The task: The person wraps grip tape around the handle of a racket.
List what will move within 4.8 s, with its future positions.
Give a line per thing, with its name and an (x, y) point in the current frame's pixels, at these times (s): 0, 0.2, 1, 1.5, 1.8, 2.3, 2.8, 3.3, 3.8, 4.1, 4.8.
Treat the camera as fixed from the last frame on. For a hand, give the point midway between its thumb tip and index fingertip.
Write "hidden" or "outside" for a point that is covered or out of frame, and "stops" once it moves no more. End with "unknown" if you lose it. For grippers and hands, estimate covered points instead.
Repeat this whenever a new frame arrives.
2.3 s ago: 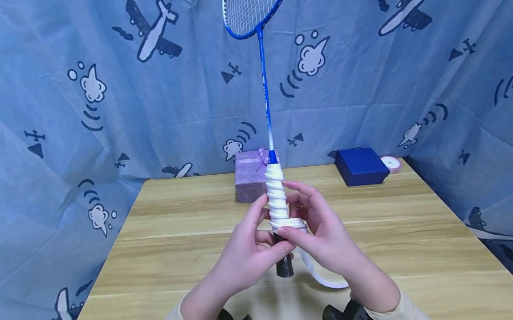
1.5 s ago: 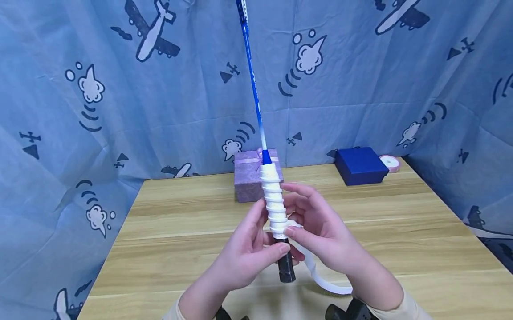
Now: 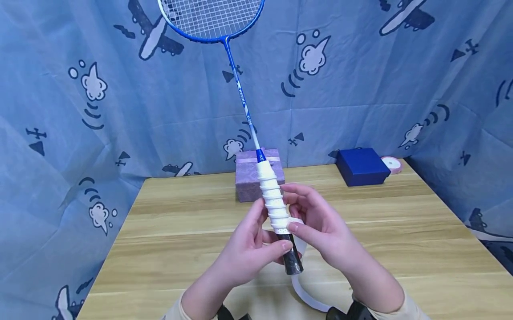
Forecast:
blue badminton racket: (260, 153) (262, 154) (270, 151) (266, 151) (268, 151) (269, 152) (273, 152) (276, 149) (279, 147) (282, 144) (273, 140)
white grip tape: (274, 203) (275, 204) (277, 201) (276, 203) (277, 203) (276, 204) (280, 204) (282, 199) (285, 201) (285, 196) (282, 195)
left hand: (296, 218) (296, 220) (294, 215) (294, 217) (296, 219) (301, 228) (301, 226) (295, 216) (299, 218) stops

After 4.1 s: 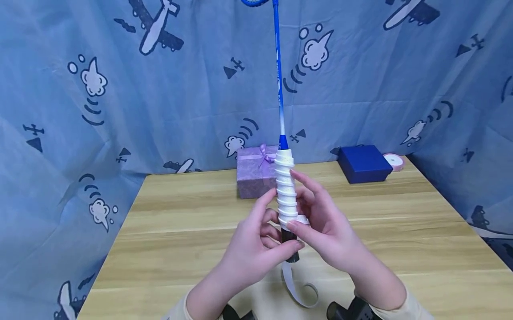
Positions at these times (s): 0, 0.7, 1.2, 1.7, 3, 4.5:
blue badminton racket: (283, 140) (274, 136) (274, 136) (275, 134) (283, 130) (279, 133)

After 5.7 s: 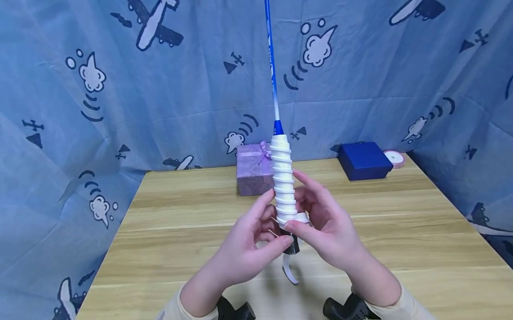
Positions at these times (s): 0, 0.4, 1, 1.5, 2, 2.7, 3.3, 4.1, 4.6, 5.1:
blue badminton racket: (278, 126) (280, 127) (267, 129) (273, 127) (274, 125) (268, 127) (275, 125) (258, 125) (263, 125) (267, 123)
left hand: (296, 213) (297, 213) (299, 218) (300, 214) (301, 215) (302, 218) (300, 214) (301, 217) (301, 220) (281, 196)

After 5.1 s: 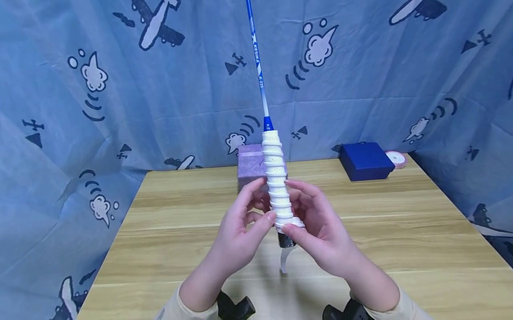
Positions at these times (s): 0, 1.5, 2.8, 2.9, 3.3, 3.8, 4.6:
blue badminton racket: (268, 123) (254, 128) (258, 130) (255, 131) (248, 132) (256, 129) (242, 130)
white grip tape: (277, 181) (269, 186) (270, 188) (267, 188) (265, 191) (267, 189) (263, 188)
left hand: (281, 196) (280, 188) (287, 193) (289, 195) (282, 194) (283, 192) (274, 184)
right hand: (293, 205) (288, 212) (287, 210) (285, 210) (284, 213) (285, 211) (287, 209)

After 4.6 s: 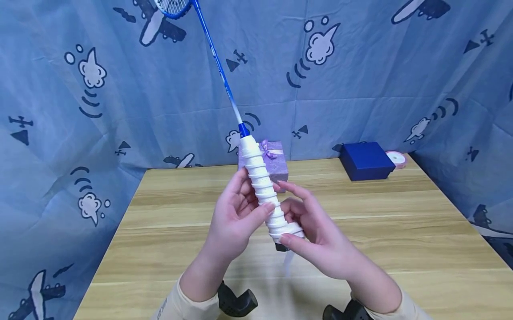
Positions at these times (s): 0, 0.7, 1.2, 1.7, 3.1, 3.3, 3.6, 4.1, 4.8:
blue badminton racket: (243, 129) (239, 130) (239, 131) (249, 124) (252, 120) (256, 120) (256, 119) (256, 118) (253, 122)

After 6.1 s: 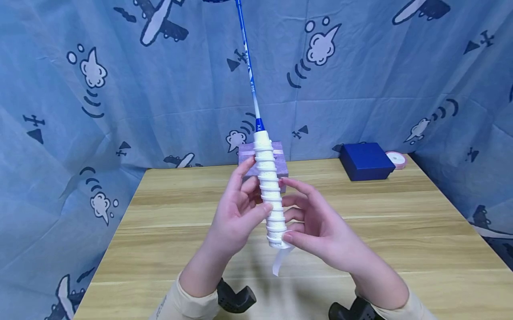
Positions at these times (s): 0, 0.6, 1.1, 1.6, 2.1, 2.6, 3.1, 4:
blue badminton racket: (259, 124) (262, 127) (260, 126) (259, 127) (262, 125) (258, 119) (255, 118) (247, 118)
left hand: (272, 181) (277, 181) (274, 182) (282, 184) (281, 187) (275, 182) (274, 180) (271, 181)

